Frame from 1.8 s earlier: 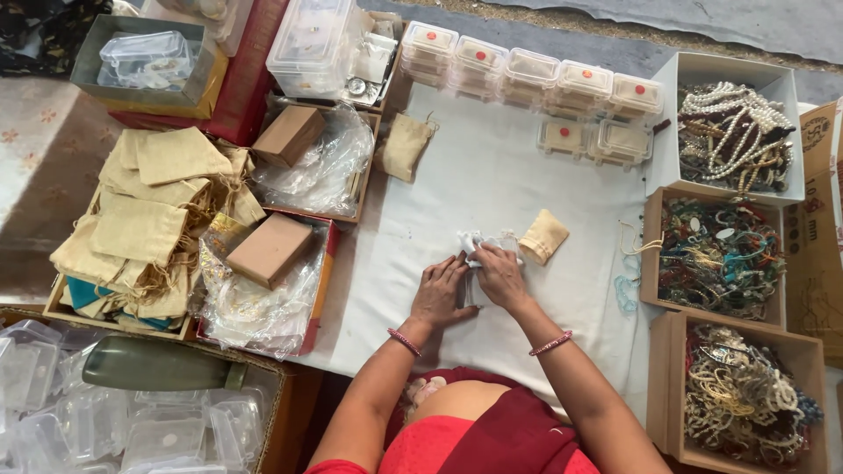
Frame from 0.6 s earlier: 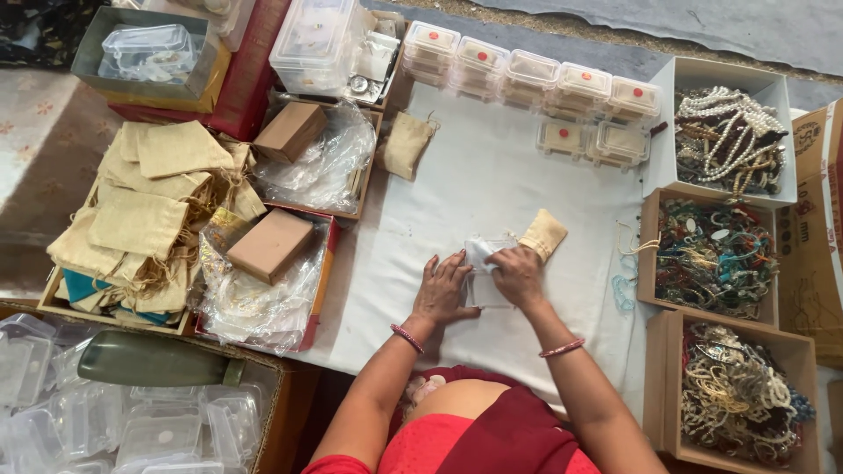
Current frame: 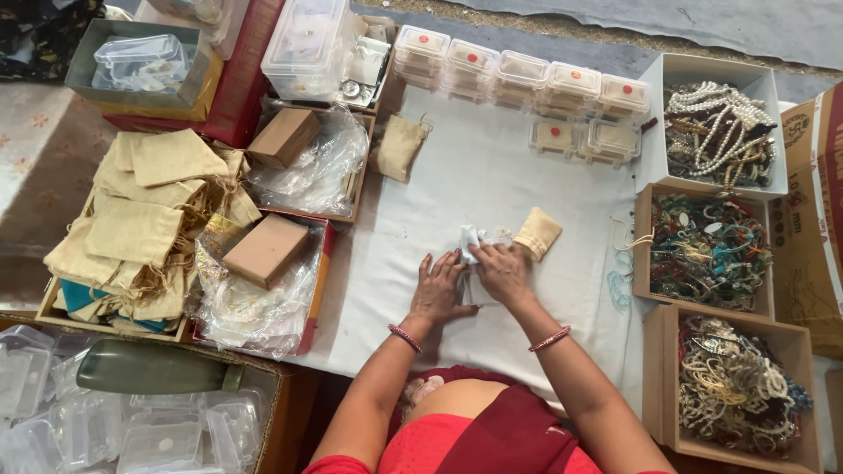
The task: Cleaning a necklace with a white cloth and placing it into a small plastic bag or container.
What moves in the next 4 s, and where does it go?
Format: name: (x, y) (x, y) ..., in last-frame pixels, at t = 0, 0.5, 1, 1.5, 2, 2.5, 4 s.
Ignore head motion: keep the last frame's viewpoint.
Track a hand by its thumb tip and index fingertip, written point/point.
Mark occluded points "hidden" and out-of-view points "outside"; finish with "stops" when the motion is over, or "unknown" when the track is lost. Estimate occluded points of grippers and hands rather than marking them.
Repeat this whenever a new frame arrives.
small white wiping cloth: (470, 242) (472, 250) (497, 247) (494, 247) (477, 254) (470, 253) (473, 275)
right hand: (476, 264)/(471, 246) (473, 264)/(472, 256) (496, 264)/(501, 259) (502, 262)/(499, 241) (491, 272)/(475, 264) (476, 267)/(467, 259) (489, 296)/(473, 286)

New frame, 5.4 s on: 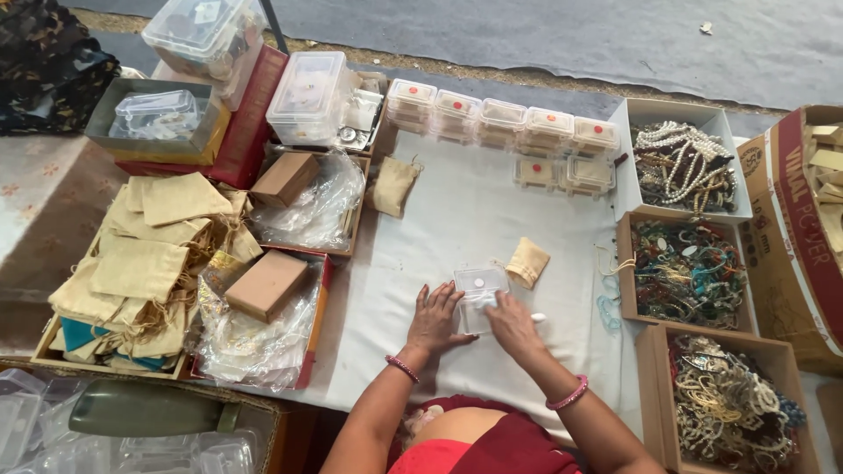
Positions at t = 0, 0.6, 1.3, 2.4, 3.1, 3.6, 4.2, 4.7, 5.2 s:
small white wiping cloth: (491, 303) (495, 311) (471, 315) (485, 300) (496, 309) (490, 319) (504, 307) (479, 322) (486, 306)
right hand: (495, 313)/(488, 308) (490, 319)/(489, 319) (479, 332)/(468, 323) (488, 306)/(491, 300) (497, 316)/(497, 308) (492, 329)/(480, 332) (501, 317)/(502, 314) (474, 320)/(483, 324) (498, 310)/(493, 299)

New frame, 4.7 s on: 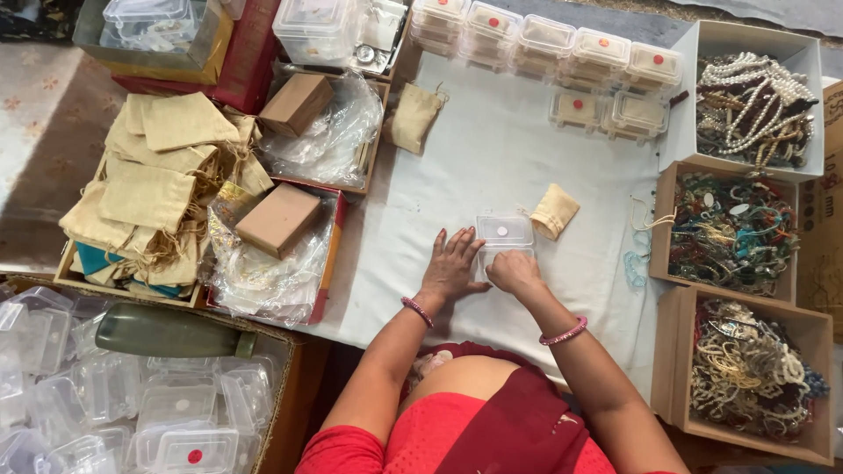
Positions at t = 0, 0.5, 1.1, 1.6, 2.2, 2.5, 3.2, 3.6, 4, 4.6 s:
small clear plastic hinged box: (504, 248) (501, 247) (504, 245) (504, 246) (500, 256) (493, 261) (490, 270) (490, 268) (499, 259) (494, 260)
small white wiping cloth: (498, 267) (507, 252) (511, 271) (488, 267) (543, 230) (488, 238) (497, 241) (476, 245) (492, 233) (508, 226)
left hand: (489, 289)/(480, 239) (491, 287)/(478, 237) (490, 284)/(479, 237) (487, 287)/(480, 235) (449, 222)/(478, 225) (458, 228)/(474, 231) (455, 233)/(474, 237) (447, 233)/(471, 237) (450, 223)/(488, 230) (448, 226)/(483, 231)
right hand: (492, 265)/(502, 269) (519, 257)/(515, 245) (510, 272)/(512, 275) (494, 276)/(487, 269) (552, 246)/(552, 227) (497, 260)/(486, 238) (503, 265)/(485, 242) (491, 266)/(472, 247) (489, 250)/(482, 229) (500, 250)/(492, 229)

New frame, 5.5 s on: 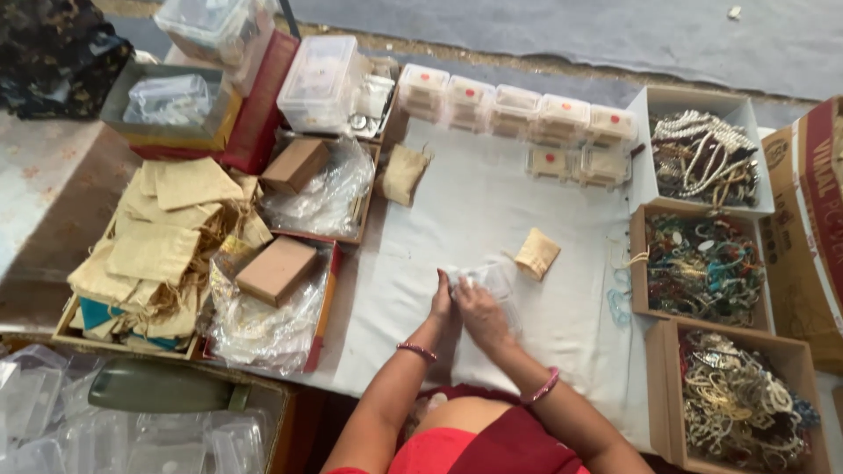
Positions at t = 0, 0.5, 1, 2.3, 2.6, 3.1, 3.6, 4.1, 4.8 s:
small clear plastic hinged box: (485, 299) (485, 303) (486, 301) (483, 294) (488, 300) (486, 299) (499, 288) (499, 297) (483, 293)
small white wiping cloth: (462, 279) (459, 285) (461, 286) (464, 300) (518, 286) (501, 270) (509, 258) (505, 260) (467, 279)
left hand: (438, 272)/(470, 275) (437, 272)/(468, 278) (438, 270)/(470, 277) (453, 271)/(469, 274) (456, 272)/(469, 276) (476, 298)/(475, 273) (487, 297)/(494, 273) (486, 289)/(485, 272) (452, 273)/(465, 276)
right hand: (468, 303)/(461, 281) (462, 308)/(453, 290) (463, 308)/(454, 289) (474, 326)/(461, 315) (518, 301)/(509, 295) (509, 290)/(493, 278) (519, 281)/(503, 265) (522, 283)/(506, 261) (477, 300)/(463, 280)

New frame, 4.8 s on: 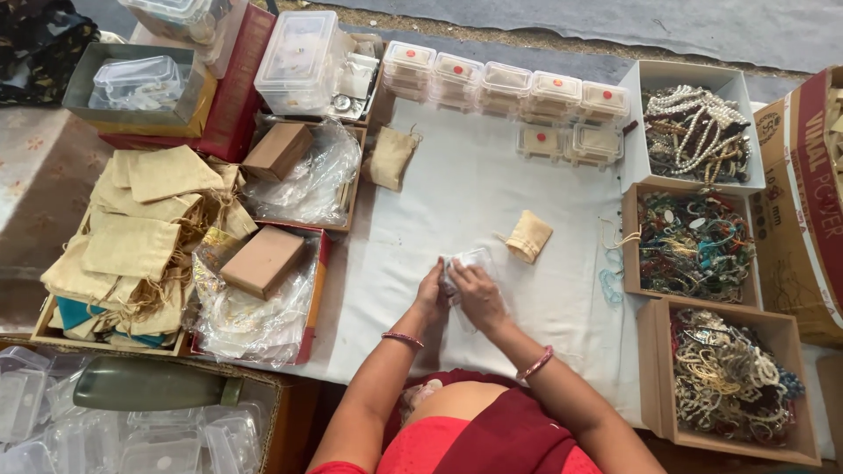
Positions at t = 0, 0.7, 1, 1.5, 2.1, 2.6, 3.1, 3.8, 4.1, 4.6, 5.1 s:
small clear plastic hinged box: (472, 279) (472, 284) (473, 286) (474, 287) (463, 282) (465, 232) (464, 256) (480, 258) (481, 258) (479, 264) (481, 257)
small white wiping cloth: (456, 267) (475, 304) (481, 299) (499, 285) (455, 272) (497, 262) (494, 245) (488, 266) (467, 264) (476, 240) (486, 241)
left hand: (440, 260)/(454, 263) (447, 267)/(454, 265) (448, 267)/(454, 264) (447, 268)/(454, 265) (426, 264)/(444, 271) (454, 233)/(452, 220) (463, 294)/(452, 257) (478, 300)/(457, 249) stops
right hand: (466, 287)/(451, 268) (494, 315)/(474, 305) (495, 313)/(475, 303) (516, 302)/(499, 292) (464, 293)/(453, 267) (515, 275)/(502, 266) (505, 263)/(498, 246) (492, 278)/(486, 270) (475, 277)/(468, 264) (490, 256)/(473, 240) (483, 249)/(486, 249)

